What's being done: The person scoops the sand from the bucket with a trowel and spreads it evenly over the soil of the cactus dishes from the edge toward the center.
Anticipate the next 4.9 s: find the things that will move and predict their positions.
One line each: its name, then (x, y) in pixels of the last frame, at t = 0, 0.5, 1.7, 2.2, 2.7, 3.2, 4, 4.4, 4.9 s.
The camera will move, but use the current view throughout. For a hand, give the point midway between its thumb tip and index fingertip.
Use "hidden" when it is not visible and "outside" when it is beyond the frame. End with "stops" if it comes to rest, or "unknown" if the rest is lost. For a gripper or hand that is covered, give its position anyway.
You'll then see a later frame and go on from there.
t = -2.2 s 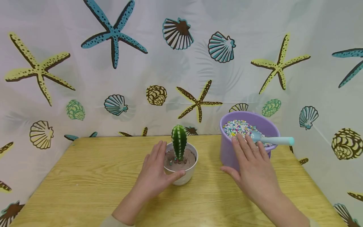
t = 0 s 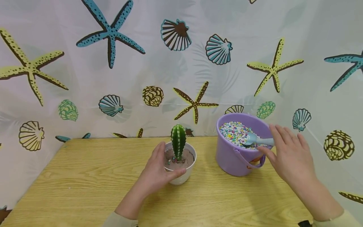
light blue plastic trowel: (261, 141) (261, 141) (263, 141) (262, 140) (264, 137) (269, 133) (266, 137) (265, 138) (263, 139)
right hand: (247, 134) (251, 133) (251, 136) (251, 139) (253, 137) (260, 132) (259, 135) (256, 136) (253, 137)

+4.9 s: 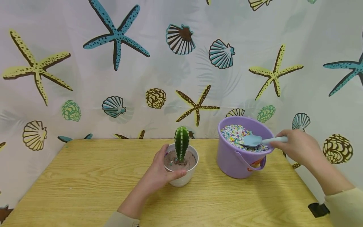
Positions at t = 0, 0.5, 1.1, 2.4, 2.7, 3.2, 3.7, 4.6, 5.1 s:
light blue plastic trowel: (264, 141) (262, 141) (258, 138) (253, 135) (254, 136) (255, 135) (256, 134) stops
right hand: (254, 140) (252, 140) (247, 138) (244, 136) (243, 136) (245, 134) (248, 134) (250, 136) (250, 137)

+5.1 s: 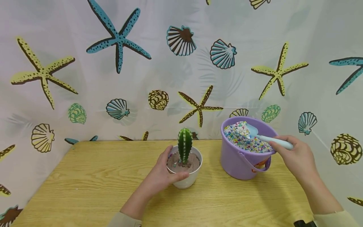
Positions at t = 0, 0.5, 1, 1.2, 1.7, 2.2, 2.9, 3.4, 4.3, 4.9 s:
light blue plastic trowel: (261, 137) (261, 139) (259, 140) (257, 141) (250, 144) (241, 147) (232, 153) (227, 157) (219, 159) (217, 159)
right hand: (253, 137) (254, 138) (252, 140) (250, 141) (244, 143) (238, 146) (229, 152) (224, 156) (216, 157) (214, 157)

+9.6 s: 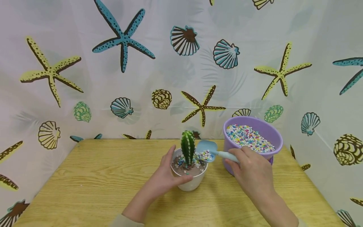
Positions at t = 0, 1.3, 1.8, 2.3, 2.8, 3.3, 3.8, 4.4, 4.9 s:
light blue plastic trowel: (217, 153) (218, 151) (216, 151) (217, 151) (220, 151) (233, 144) (252, 138) (265, 139) (270, 142)
right hand: (213, 152) (214, 151) (213, 151) (213, 151) (218, 150) (230, 146) (247, 140) (258, 138) (262, 139)

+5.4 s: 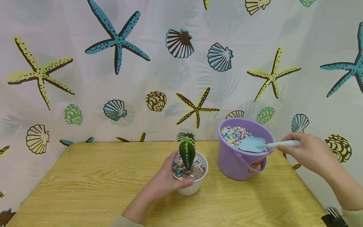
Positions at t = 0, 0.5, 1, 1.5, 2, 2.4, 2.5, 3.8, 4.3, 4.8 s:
light blue plastic trowel: (267, 146) (265, 146) (259, 146) (251, 145) (249, 143) (247, 141) (246, 140) (252, 140) (255, 141) (257, 142)
right hand: (259, 143) (255, 143) (250, 143) (241, 143) (238, 141) (236, 140) (236, 140) (241, 138) (246, 140) (248, 141)

